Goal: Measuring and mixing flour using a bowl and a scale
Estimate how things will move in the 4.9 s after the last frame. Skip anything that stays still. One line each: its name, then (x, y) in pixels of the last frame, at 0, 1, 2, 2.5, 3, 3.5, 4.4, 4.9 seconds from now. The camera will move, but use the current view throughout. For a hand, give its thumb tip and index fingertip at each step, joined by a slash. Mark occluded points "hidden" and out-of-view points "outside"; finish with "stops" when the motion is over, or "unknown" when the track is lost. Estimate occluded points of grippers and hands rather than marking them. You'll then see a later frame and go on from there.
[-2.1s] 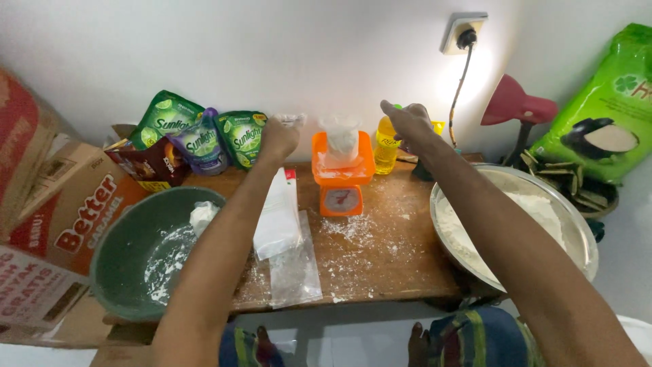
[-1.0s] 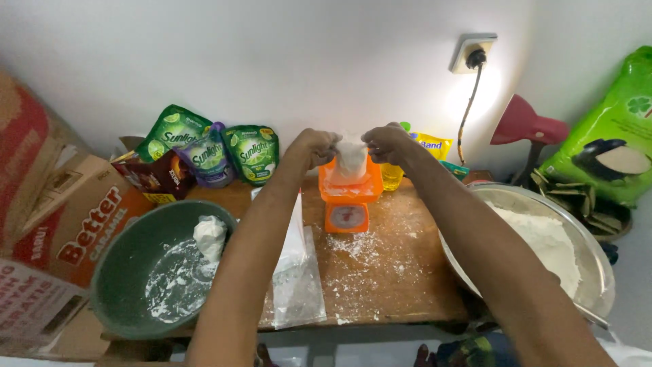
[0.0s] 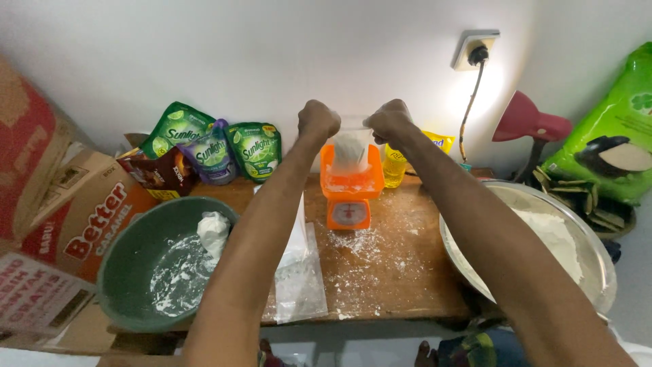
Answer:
clear plastic bag filled with flour: (350, 152) (356, 242) (353, 251) stops
left hand: (333, 121)/(325, 122) (343, 213)/(344, 213) (340, 233)/(335, 225) (342, 227)/(342, 220) (341, 227)/(342, 221) (340, 220)/(343, 213) (344, 258)/(335, 204) (348, 231)/(349, 231)
right hand: (369, 121)/(370, 124) (374, 212)/(378, 212) (365, 227)/(375, 228) (371, 226)/(376, 223) (372, 228)/(379, 222) (373, 221)/(372, 213) (377, 215)/(372, 215) (387, 249)/(381, 214)

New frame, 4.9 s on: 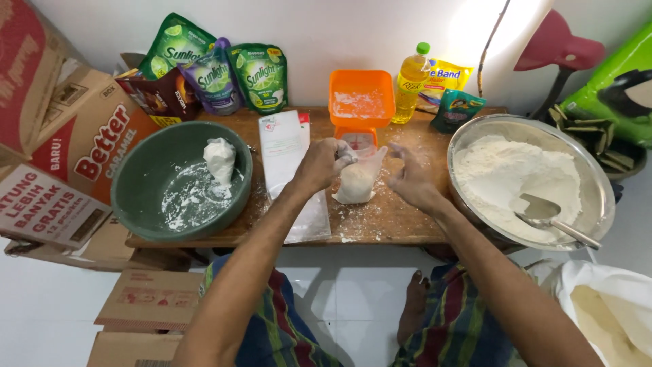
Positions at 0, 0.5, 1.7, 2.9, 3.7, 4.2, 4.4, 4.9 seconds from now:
clear plastic bag filled with flour: (357, 180) (354, 189) (380, 174) (374, 168) (360, 183) (343, 169) (311, 164) (211, 142)
left hand: (353, 162)/(354, 161) (363, 161)/(362, 159) (400, 121)/(401, 142) (375, 123)/(363, 141) (377, 148)/(358, 137) (363, 163)/(336, 152) (333, 167)/(297, 137) (217, 150)/(207, 126)
right hand: (391, 181)/(388, 146) (361, 170)/(357, 160) (351, 189)/(406, 165) (360, 193)/(356, 188) (383, 193)/(359, 172) (355, 180)/(333, 161) (307, 167)/(287, 150) (211, 169)/(220, 140)

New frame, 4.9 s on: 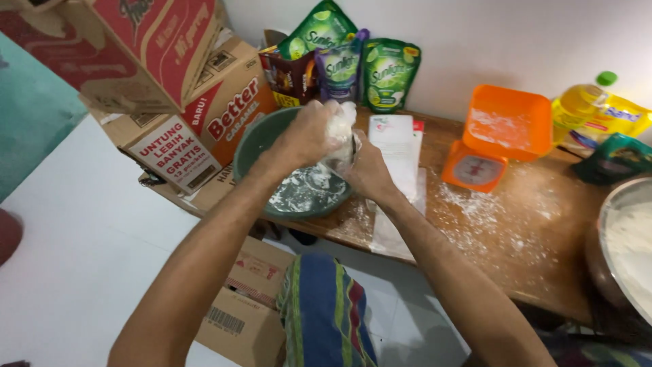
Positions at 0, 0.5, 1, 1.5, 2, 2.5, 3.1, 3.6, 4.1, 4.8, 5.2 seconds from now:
clear plastic bag filled with flour: (339, 135) (330, 167) (323, 169) (326, 174) (329, 178) (339, 170) stops
left hand: (344, 145)/(340, 118) (330, 176)/(338, 161) (330, 189)/(321, 151) (335, 193)/(330, 192) (328, 195)/(325, 191) (391, 196)/(396, 188) (387, 187)/(386, 186) (383, 188)/(386, 184) (383, 188)/(387, 185) (401, 210)/(399, 192) (388, 202)/(389, 197)
right hand: (331, 161)/(344, 134) (333, 175)/(343, 163) (325, 176)/(333, 173) (334, 169)/(338, 171) (340, 167)/(343, 163) (399, 218)/(401, 207) (388, 199)/(391, 187) (391, 205)/(396, 203) (395, 212)/(398, 204) (409, 197)/(409, 198) (409, 203)/(410, 200)

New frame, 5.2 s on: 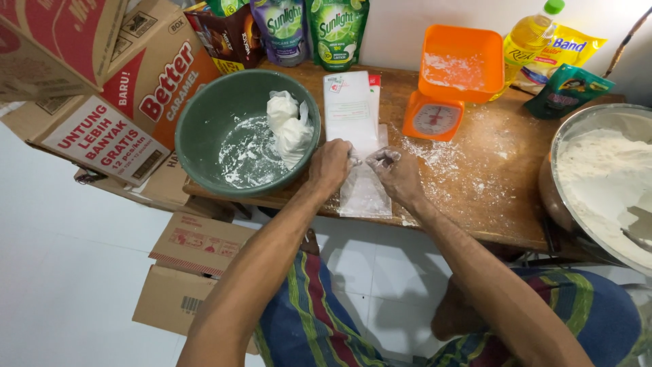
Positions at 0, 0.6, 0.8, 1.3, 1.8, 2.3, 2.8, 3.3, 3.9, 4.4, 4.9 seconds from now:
thin clear plastic bag: (361, 168) (364, 166) (372, 157) (445, 144) (494, 123) (497, 129) (452, 167) (437, 161) (439, 169) (434, 168) (443, 171)
left hand: (351, 165)/(352, 160) (354, 162)/(353, 163) (351, 158)/(351, 163) (349, 170)/(343, 158) (428, 184)/(416, 191) (450, 171)/(458, 180) (421, 158)/(419, 160) (447, 174)/(442, 173) (420, 153)/(423, 156) (421, 150)/(423, 156) (443, 159)/(432, 162)
right hand: (370, 163)/(371, 160) (377, 155)/(373, 157) (386, 141)/(384, 145) (497, 99)/(493, 102) (539, 98)/(535, 100) (559, 105)/(553, 109) (519, 148)/(526, 149) (436, 159)/(448, 156) (459, 169)/(455, 170) (455, 165)/(452, 159) (448, 175)/(453, 159)

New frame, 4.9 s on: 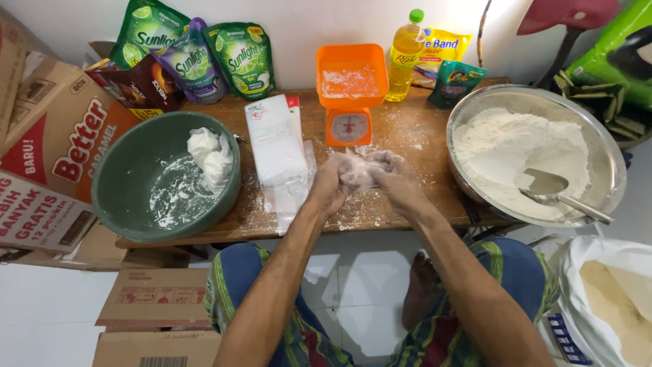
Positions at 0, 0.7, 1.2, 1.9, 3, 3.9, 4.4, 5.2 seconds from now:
thin clear plastic bag: (358, 170) (356, 176) (361, 170) (369, 175) (366, 176) (371, 173) (385, 156) (506, 150)
left hand: (354, 159)/(344, 164) (351, 155)/(350, 164) (361, 169)/(356, 171) (365, 176)/(355, 183) (355, 179)/(357, 173) (363, 184)/(369, 176) (375, 165)/(388, 147) (502, 154)/(517, 142)
right hand: (363, 172)/(366, 158) (367, 169)/(364, 166) (363, 176)/(373, 169) (367, 173)/(379, 157) (386, 180)/(378, 180) (380, 184)/(377, 176) (453, 160)/(449, 152) (579, 203)/(578, 202)

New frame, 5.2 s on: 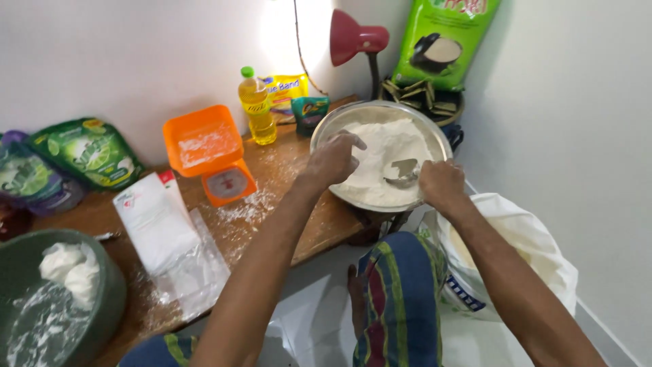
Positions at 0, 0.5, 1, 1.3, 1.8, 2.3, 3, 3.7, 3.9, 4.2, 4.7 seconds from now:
thin clear plastic bag: (358, 156) (366, 146) (356, 148) (359, 150) (364, 149) (376, 152) (379, 154) (394, 159) (396, 158) (390, 153) (374, 149)
metal flour scoop: (407, 174) (428, 126) (406, 146) (405, 157) (419, 150) (424, 131) (409, 144) (409, 152) (412, 144) (416, 132) (424, 112)
left hand: (355, 160)/(364, 147) (362, 151)/(368, 131) (351, 153)/(359, 131) (357, 156)/(362, 134) (363, 160)/(364, 136) (374, 161)/(372, 140) (384, 169)/(382, 142) (401, 169)/(401, 142) (396, 165)/(403, 144) (392, 161)/(389, 145) (375, 156)/(371, 129)
right hand: (430, 176)/(431, 175) (453, 129)/(451, 127) (424, 153)/(422, 147) (426, 160)/(421, 160) (442, 154)/(444, 151) (446, 134)/(450, 130) (430, 138)/(431, 136) (400, 121)/(419, 121) (397, 120)/(406, 121) (389, 122)/(405, 109) (445, 102)/(460, 112)

